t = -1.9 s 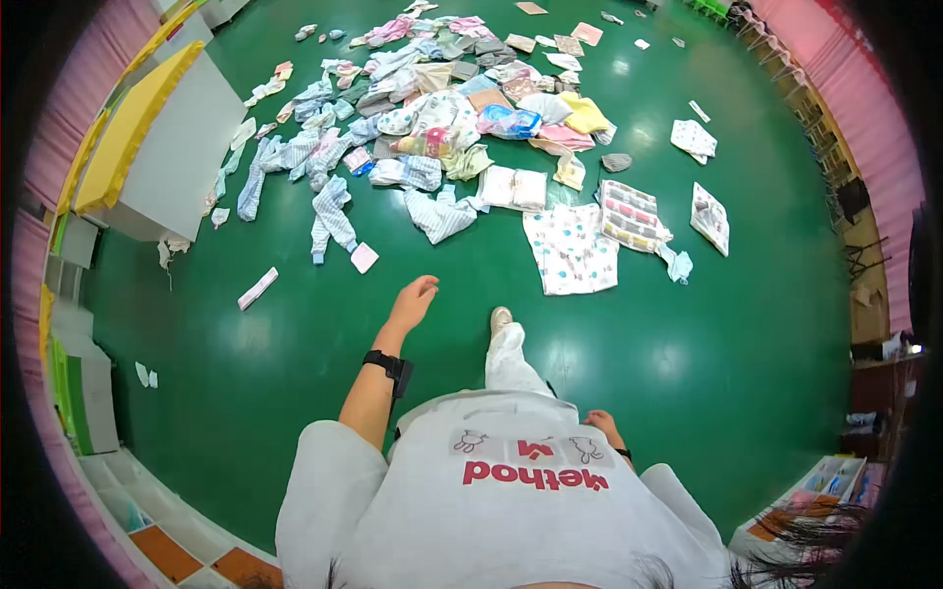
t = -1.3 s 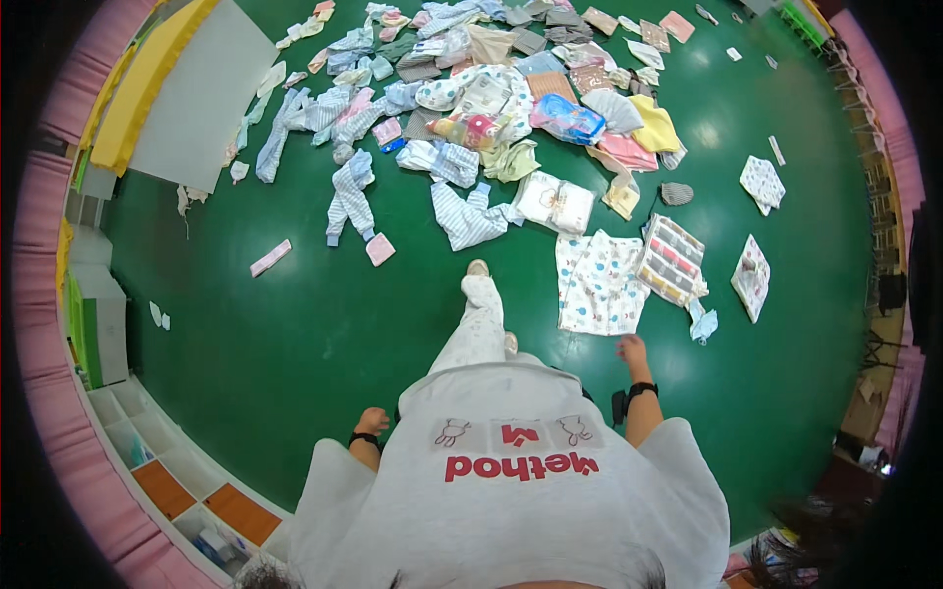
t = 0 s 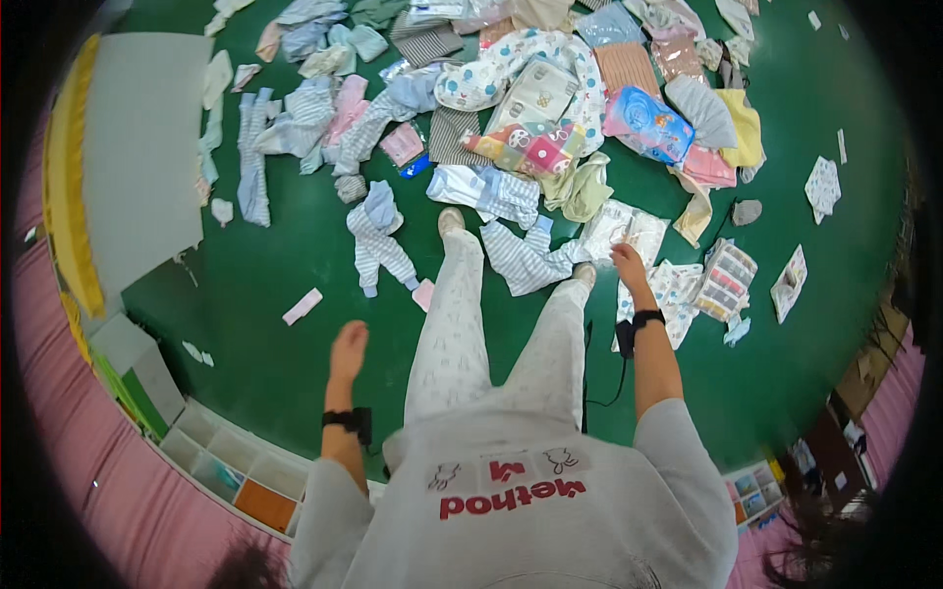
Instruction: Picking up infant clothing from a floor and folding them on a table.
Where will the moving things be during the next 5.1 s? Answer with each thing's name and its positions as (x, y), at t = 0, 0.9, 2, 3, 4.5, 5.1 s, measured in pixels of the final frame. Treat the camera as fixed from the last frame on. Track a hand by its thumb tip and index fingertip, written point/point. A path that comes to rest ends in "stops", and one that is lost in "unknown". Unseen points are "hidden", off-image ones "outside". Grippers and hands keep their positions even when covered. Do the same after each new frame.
colorful checkered towel: (526, 149) (510, 149) (581, 447) (479, 512) (492, 570) (473, 588)
left hand: (361, 333)/(361, 324) (345, 342)/(348, 341) (510, 462)/(529, 453) (511, 534)/(517, 532) (525, 576)/(522, 575) (498, 588)/outside
right hand: (612, 254)/(612, 249) (523, 168)/(524, 171) (524, 474)/(522, 461) (442, 509)/(443, 506) (460, 574)/(459, 573) (447, 583)/(447, 585)

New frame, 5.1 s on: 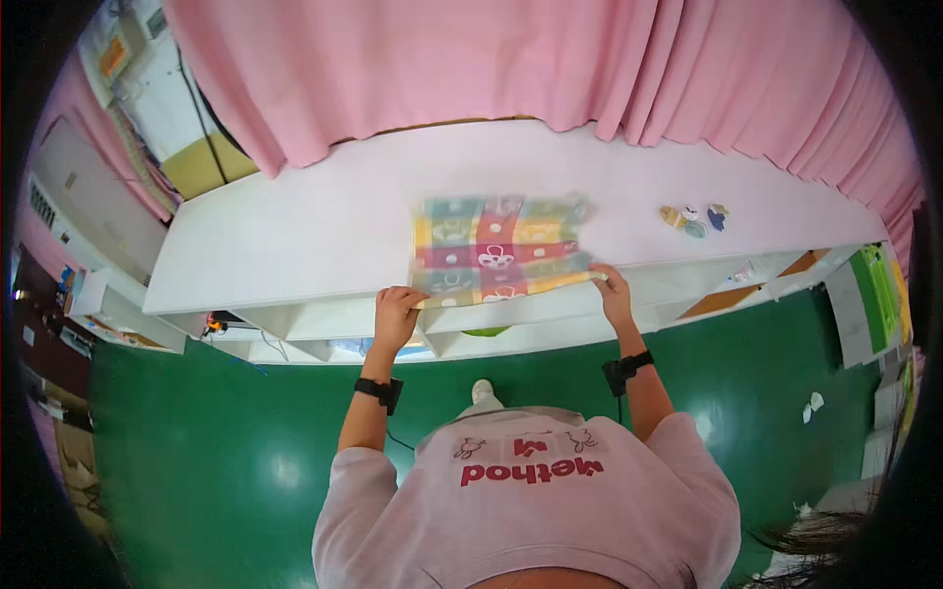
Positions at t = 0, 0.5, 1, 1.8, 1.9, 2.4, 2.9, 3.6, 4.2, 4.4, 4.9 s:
colorful checkered towel: (497, 252) (495, 246) (500, 179) (507, 255) (506, 251) (497, 245) (500, 241) (474, 245) (466, 235) (474, 222) (492, 166)
left hand: (416, 305)/(426, 295) (420, 297)/(423, 289) (399, 212)/(403, 199) (438, 299)/(443, 292) (445, 287)/(448, 277) (456, 228)/(455, 203) (426, 298)/(437, 272) (390, 281)/(390, 276) (348, 243)/(347, 241) (327, 215)/(323, 209) (334, 157)/(330, 151)
right hand: (593, 282)/(592, 269) (595, 270)/(592, 261) (620, 188)/(614, 173) (593, 258)/(590, 260) (584, 252)/(580, 252) (558, 218)/(552, 193) (607, 289)/(594, 265) (567, 254)/(559, 243) (571, 220)/(563, 208) (614, 166)/(600, 159) (641, 107)/(627, 95)

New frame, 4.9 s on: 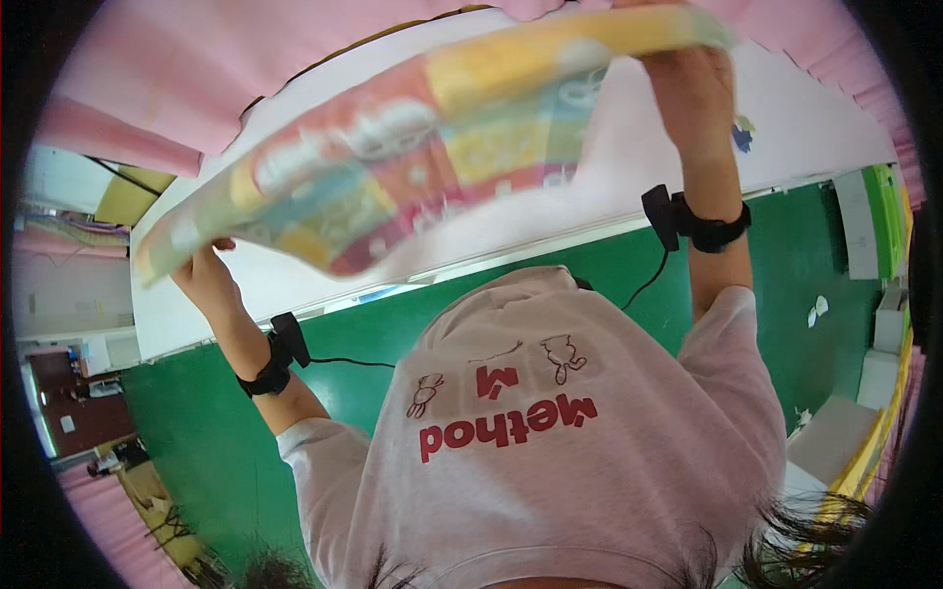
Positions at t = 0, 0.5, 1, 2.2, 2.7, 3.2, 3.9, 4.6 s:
colorful checkered towel: (420, 155) (462, 205) (463, 170) (437, 177) stops
left hand: (204, 223)/(197, 213) (378, 285)/(381, 268) (363, 211)/(364, 211) (363, 291)/(341, 278) (580, 456)/(578, 457) (575, 470)/(574, 464) (593, 508)/(595, 502) (561, 567)/(566, 561)
right hand: (687, 42)/(657, 14) (607, 214)/(598, 209) (561, 107)/(554, 101) (529, 164)/(522, 133) (471, 354)/(456, 353) (440, 423)/(437, 422) (443, 512)/(439, 510) outside

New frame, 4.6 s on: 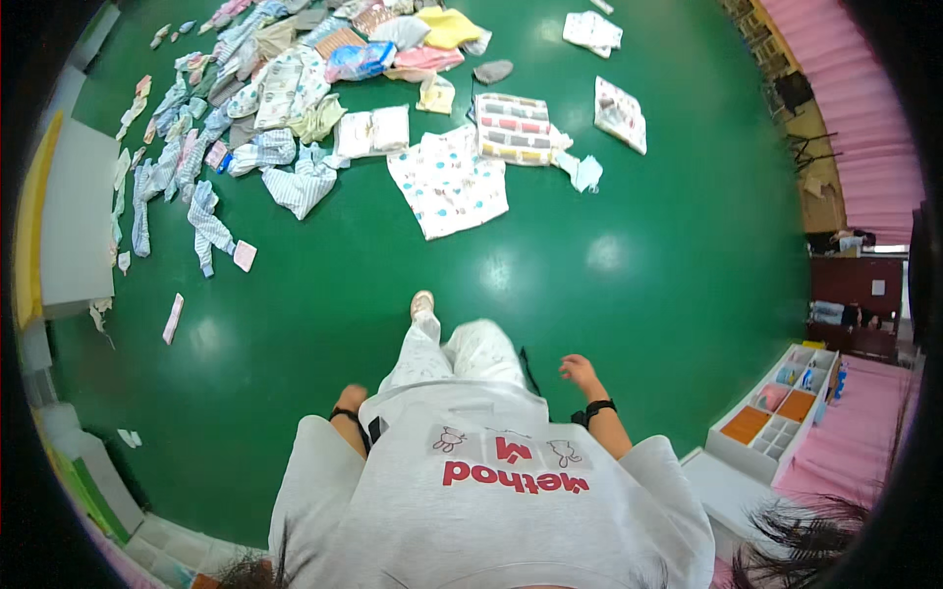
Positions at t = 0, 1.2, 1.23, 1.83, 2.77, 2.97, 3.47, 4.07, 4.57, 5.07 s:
white fish-print cloth: (448, 181) (448, 181) (448, 181) (455, 172) (628, 222) (603, 294) (512, 483) (499, 550) outside outside
left hand: (371, 386)/(365, 387) (424, 237)/(424, 239) (425, 235)/(426, 236) (432, 223)/(431, 235) (522, 269)/(525, 283) (553, 305)/(563, 315) (554, 427)/(547, 428) (559, 529)/(556, 532) outside outside
right hand: (564, 365)/(561, 360) (491, 228)/(498, 235) (490, 229)/(497, 236) (488, 186)/(484, 184) (647, 287)/(651, 272) (628, 399)/(640, 387) (499, 540)/(505, 537) (478, 587)/(484, 587) outside outside

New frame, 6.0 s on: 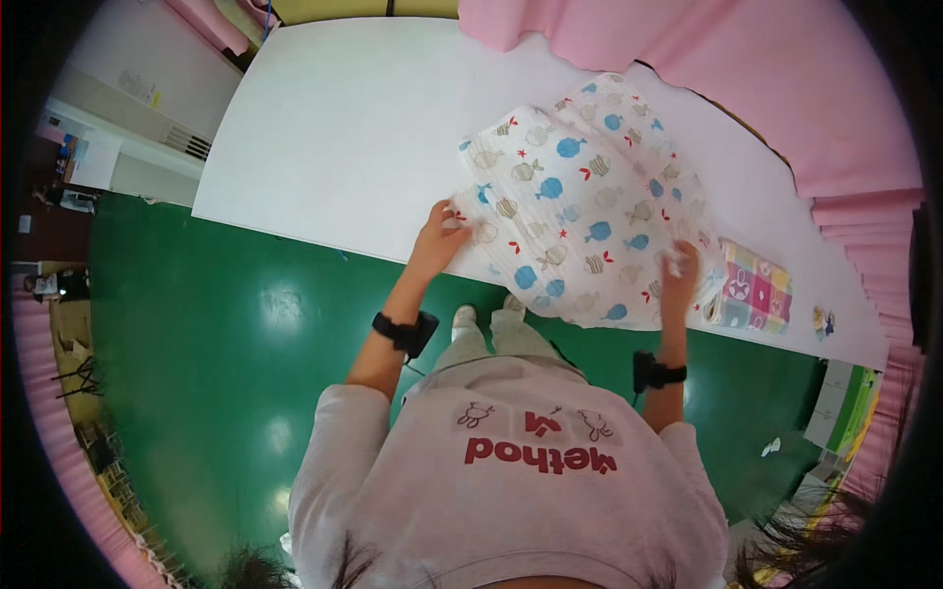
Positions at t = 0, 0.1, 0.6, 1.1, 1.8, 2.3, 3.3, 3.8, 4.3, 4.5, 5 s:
white fish-print cloth: (586, 206) (587, 206) (599, 203) (617, 202) (656, 259) (638, 315) (578, 485) (552, 505) (511, 539) (494, 585) (547, 552)
left hand: (466, 229)/(455, 205) (473, 218)/(450, 194) (464, 195)/(468, 194) (499, 185)/(495, 182) (556, 286)/(556, 273) (563, 384)/(559, 348) (470, 476)/(468, 465) (393, 475)/(390, 472) (334, 500)/(320, 488) (292, 526)/(280, 515) (190, 437)/(172, 426)
right hand: (662, 264)/(679, 246) (580, 248)/(593, 215) (524, 215)/(518, 184) (524, 254)/(506, 218) (578, 278)/(577, 260) (574, 360)/(590, 351) (662, 499)/(672, 491) (687, 492)/(696, 484) (676, 529)/(691, 516) (676, 575)/(693, 554) (804, 478)/(815, 461)

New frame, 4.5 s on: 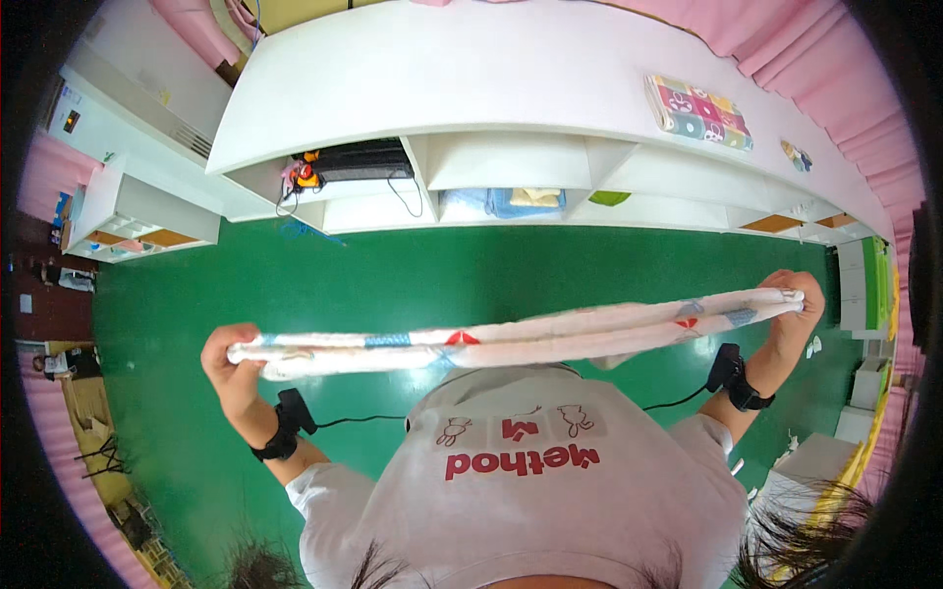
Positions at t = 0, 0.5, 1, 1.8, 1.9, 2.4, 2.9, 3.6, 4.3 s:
white fish-print cloth: (523, 337) (501, 78) (536, 82) (530, 107) (534, 104) (518, 88) (511, 100) (509, 91) (517, 90)
left hand: (261, 355)/(248, 336) (199, 128)/(192, 112) (366, 166)/(370, 150) (427, 111)/(436, 86) (433, 109)/(444, 87) (401, 90)/(406, 71) (433, 200)/(443, 184) (422, 92)/(397, 87) (409, 98)/(405, 95)
right hand: (775, 308)/(775, 282) (774, 79)/(771, 70) (682, 133)/(683, 116) (669, 123)/(667, 110) (665, 121)/(666, 109) (659, 110)/(661, 107) (656, 92)/(654, 85) (600, 92)/(629, 86) (603, 107)/(613, 102)

